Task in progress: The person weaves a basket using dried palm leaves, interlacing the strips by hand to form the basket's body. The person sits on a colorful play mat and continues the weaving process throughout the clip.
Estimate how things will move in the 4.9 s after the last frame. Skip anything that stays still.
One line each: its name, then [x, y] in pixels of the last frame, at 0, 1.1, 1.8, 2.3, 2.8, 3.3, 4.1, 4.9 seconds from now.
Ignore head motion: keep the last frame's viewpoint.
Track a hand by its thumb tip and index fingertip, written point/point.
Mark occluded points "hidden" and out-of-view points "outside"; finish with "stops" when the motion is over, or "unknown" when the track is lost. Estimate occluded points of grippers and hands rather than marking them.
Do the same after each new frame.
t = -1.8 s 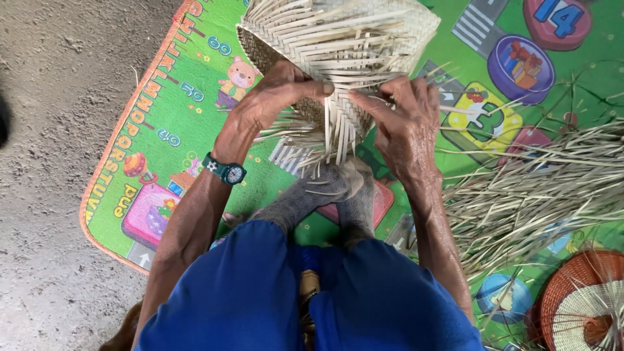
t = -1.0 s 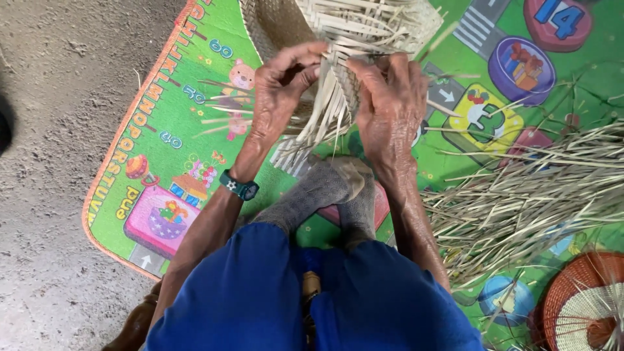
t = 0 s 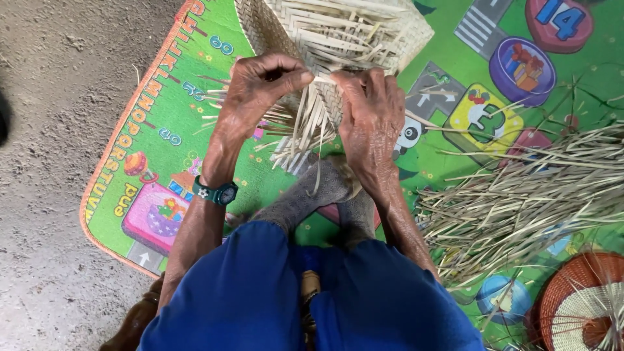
woven palm leaf basket: [331, 51] [322, 49] [321, 50] [313, 49] [312, 50] [312, 51] [313, 55] [315, 56]
left hand: [312, 78]/[308, 75] [293, 73]/[290, 78] [301, 84]/[296, 87] [274, 76]/[274, 84] [274, 78]/[273, 88] [275, 86]/[270, 92] [273, 96]/[262, 98] [279, 95]/[269, 99]
right hand: [347, 86]/[336, 73] [320, 89]/[332, 85] [330, 84]/[329, 97] [327, 94]/[329, 91] [341, 98]/[332, 100] [311, 104]/[332, 107] [304, 104]/[339, 100] [307, 106]/[342, 98]

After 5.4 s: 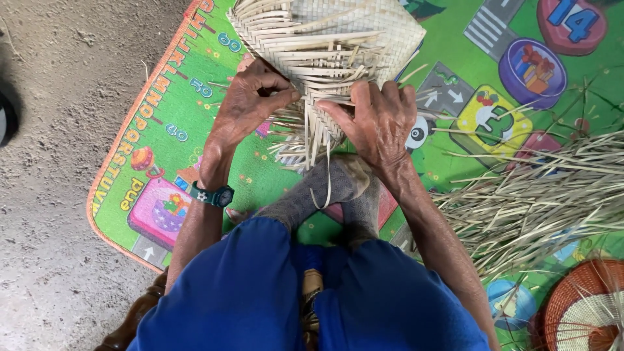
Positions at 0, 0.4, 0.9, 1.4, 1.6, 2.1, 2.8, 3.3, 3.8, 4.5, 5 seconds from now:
thin flat weaving stick: hidden [374, 104] [342, 104] [341, 113] [341, 108] [401, 103] [399, 105] [414, 104] [442, 129] [444, 121] [436, 107]
left hand: [299, 94]/[295, 94] [308, 94]/[298, 100] [327, 85]/[296, 74] [325, 90]/[323, 97] [338, 94]/[332, 101] [326, 80]/[321, 99] [319, 78]/[321, 94] [322, 88]/[316, 93] [321, 92]/[322, 98] [331, 93]/[325, 95] [328, 98]/[324, 98]
right hand: [315, 103]/[362, 99] [352, 103]/[390, 100] [343, 104]/[343, 101] [333, 111]/[341, 103] [351, 106]/[349, 105] [408, 102]/[404, 96] [404, 103]/[403, 105] [405, 101]/[413, 99] [387, 117]/[356, 102] [387, 118]/[352, 97] [375, 105]/[346, 98]

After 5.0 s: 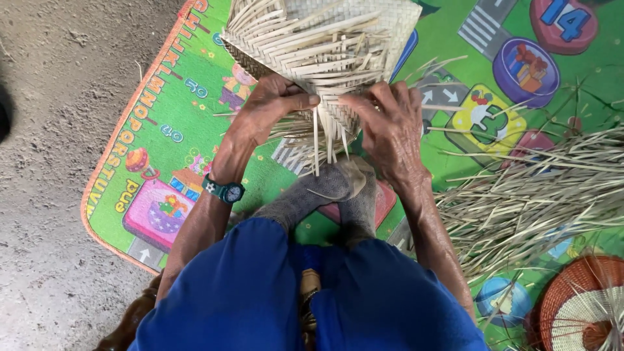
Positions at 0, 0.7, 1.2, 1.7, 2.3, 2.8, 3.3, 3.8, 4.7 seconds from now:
thin flat weaving stick: [429, 107] [417, 94] [411, 96] [410, 92] [408, 96] [413, 93] [415, 91] [416, 89] [421, 94]
left hand: [322, 98]/[318, 98] [299, 88]/[296, 70] [307, 84]/[309, 76] [298, 85]/[297, 89] [290, 87]/[285, 93] [285, 86]/[282, 91] [287, 85]/[282, 90] [291, 85]/[287, 86] [318, 85]/[312, 87]
right hand: [368, 106]/[339, 99] [355, 82]/[340, 77] [353, 84]/[337, 78] [343, 84]/[344, 86] [337, 81]/[344, 91] [324, 83]/[353, 88] [326, 86]/[352, 84] [328, 88]/[351, 79] [330, 86]/[368, 84]

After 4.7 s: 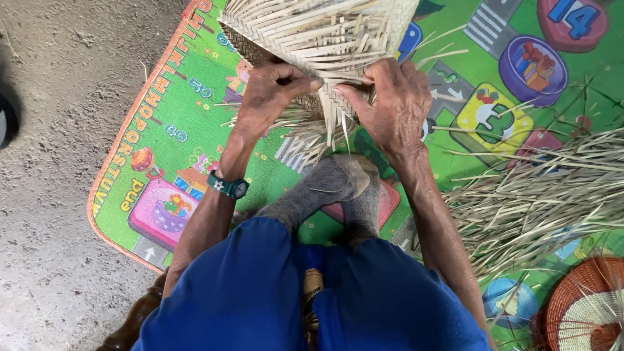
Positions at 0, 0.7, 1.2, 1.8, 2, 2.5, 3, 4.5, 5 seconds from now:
thin flat weaving stick: [425, 93] [357, 95] [358, 96] [405, 91] [404, 93] [398, 104] [408, 84] [400, 100] [394, 101]
left hand: [321, 84]/[316, 86] [331, 84]/[336, 79] [346, 83]/[346, 81] [330, 80]/[332, 94] [331, 80]/[332, 95] [333, 87]/[325, 85] [345, 97]/[332, 96] unknown
right hand: [334, 85]/[372, 83] [351, 87]/[359, 85] [358, 94]/[360, 92] [415, 94]/[410, 92] [407, 97]/[408, 95] [393, 104]/[395, 106] [387, 81]/[395, 69] [402, 99]/[394, 93] [393, 104]/[385, 94]

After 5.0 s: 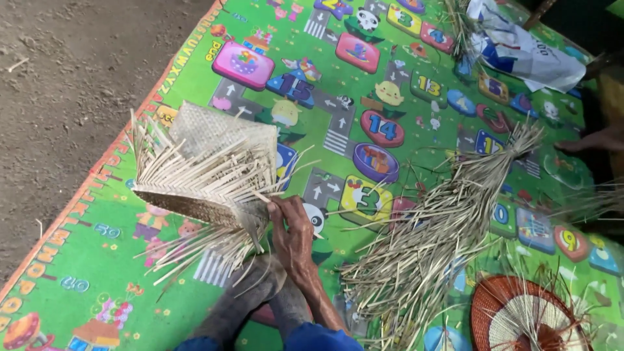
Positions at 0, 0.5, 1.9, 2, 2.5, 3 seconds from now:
woven palm leaf basket: [210, 175] [207, 179] [277, 163] [280, 159] [250, 172] [246, 173]
thin flat weaving stick: [273, 204] [300, 197] [330, 186] [340, 178] [294, 203] [271, 215]
right hand: [272, 206]/[266, 200] [301, 202]/[294, 190] [337, 195]/[327, 184] [343, 189]/[334, 174] [311, 216]/[294, 201] [298, 234]/[278, 222]

